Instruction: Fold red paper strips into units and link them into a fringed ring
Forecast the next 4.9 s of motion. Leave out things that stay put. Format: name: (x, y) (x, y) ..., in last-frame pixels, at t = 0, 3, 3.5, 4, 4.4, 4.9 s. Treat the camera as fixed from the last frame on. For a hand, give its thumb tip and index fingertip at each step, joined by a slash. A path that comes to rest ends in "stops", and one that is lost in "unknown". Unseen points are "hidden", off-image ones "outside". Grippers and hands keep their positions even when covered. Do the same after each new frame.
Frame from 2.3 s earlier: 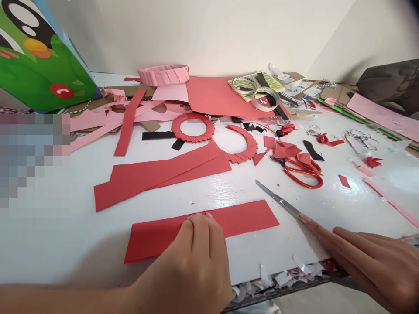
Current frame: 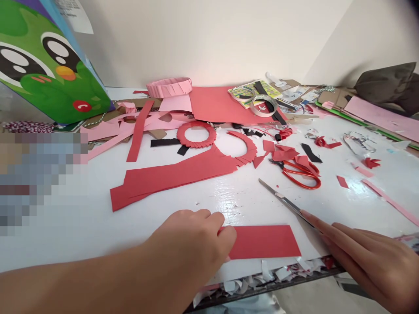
metal craft knife: (303, 215) (216, 255) (242, 250) (230, 239) (242, 238) (258, 232)
folded red paper strip: (232, 242) hidden hidden (216, 229) (222, 229) (218, 227)
right hand: (335, 242)/(322, 214) (255, 261)/(226, 253) (281, 264)/(244, 250) (262, 250)/(230, 241) (279, 239)/(243, 240) (298, 244)/(262, 235)

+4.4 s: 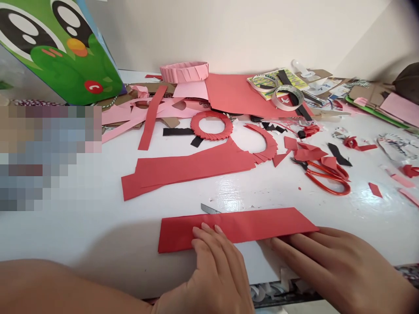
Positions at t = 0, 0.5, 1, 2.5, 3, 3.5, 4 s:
metal craft knife: (262, 241) (277, 235) (258, 230) (338, 215) (347, 224) stops
folded red paper strip: (236, 227) (231, 225) (202, 228) (207, 228) (206, 228) (217, 261) (243, 212)
flat red paper strip: hidden hidden hidden hidden (225, 149) (207, 161) (194, 170)
left hand: (223, 263)/(220, 238) (224, 262)/(221, 235) (222, 248)/(223, 228) unknown
right hand: (303, 245)/(261, 241) (322, 253)/(280, 238) (295, 248)/(260, 232) (334, 224)/(322, 201) (264, 228)/(245, 232) (320, 283)/(275, 264) (313, 239)/(300, 229)

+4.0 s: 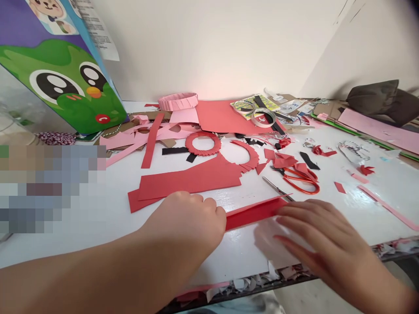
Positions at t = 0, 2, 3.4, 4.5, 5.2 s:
metal craft knife: (283, 193) (226, 231) (250, 233) (255, 237) (252, 235)
folded red paper strip: (236, 217) hidden (247, 220) (219, 228) (219, 228)
right hand: (288, 230)/(278, 224) (255, 241)/(217, 231) (283, 250)/(246, 232) (274, 245)/(246, 243) (274, 250)/(243, 240)

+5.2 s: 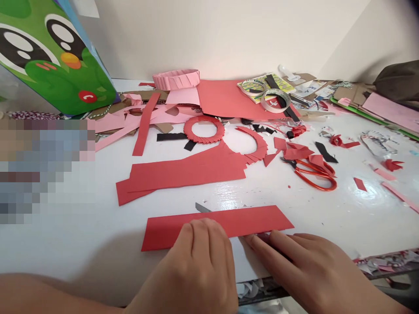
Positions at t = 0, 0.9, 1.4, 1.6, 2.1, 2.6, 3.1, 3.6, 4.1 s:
metal craft knife: (255, 235) (281, 232) (293, 224) (306, 220) (317, 208) (271, 178) (271, 178) hidden hidden
folded red paper strip: (217, 224) (217, 225) (215, 225) (214, 225) (230, 222) (223, 222) (210, 204) (228, 197) (233, 195)
left hand: (212, 243)/(214, 235) (216, 260)/(218, 232) (213, 262)/(217, 233) (212, 261)/(215, 234) (204, 230)/(205, 229) (216, 224)/(205, 219) (238, 173)/(213, 198) (229, 170)/(235, 201) (234, 177)/(230, 196)
right hand: (281, 254)/(245, 240) (314, 248)/(282, 234) (333, 248)/(297, 218) (342, 246)/(306, 216) (337, 216)/(312, 194) (262, 213)/(267, 218) (307, 111)/(301, 101) (234, 171)/(238, 182) (245, 162)/(249, 168)

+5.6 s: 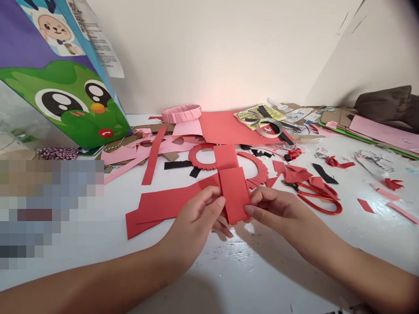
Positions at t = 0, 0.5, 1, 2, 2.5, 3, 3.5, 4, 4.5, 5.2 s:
folded red paper strip: (233, 189) (231, 190) (230, 186) (230, 188) (242, 202) (245, 216) (250, 209) (258, 193) (239, 185) (239, 206)
left hand: (225, 196)/(235, 203) (228, 195)/(229, 209) (232, 200)/(230, 217) (229, 198)/(230, 222) (234, 210)/(222, 233) (237, 205)/(222, 232) (245, 222)/(223, 245) (250, 231)/(237, 257) (241, 213)/(231, 244) (234, 203)/(238, 227)
right hand: (240, 205)/(251, 217) (239, 210)/(253, 218) (240, 204)/(247, 210) (240, 215)/(251, 220) (242, 201)/(240, 201) (241, 206)/(252, 225) (246, 200)/(253, 217) (256, 186)/(260, 204) (234, 217)/(243, 237) (256, 207)/(244, 200)

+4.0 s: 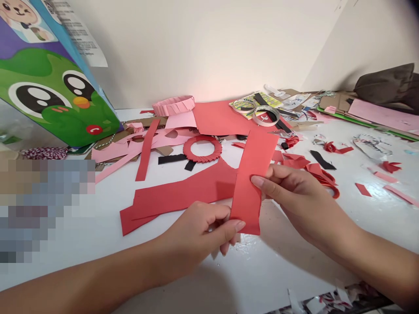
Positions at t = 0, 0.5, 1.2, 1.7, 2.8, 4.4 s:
folded red paper strip: (252, 183) (232, 176) (233, 197) (237, 202) (234, 182) (240, 177)
left hand: (245, 222)/(231, 248) (235, 204)/(225, 236) (228, 194)/(232, 218) (230, 193)/(228, 206) (231, 197)/(229, 216) (201, 172)/(202, 190)
right hand: (250, 176)/(254, 194) (227, 209)/(238, 227) (250, 198)/(237, 191) (244, 201)/(238, 201) (236, 196)/(235, 206) unknown

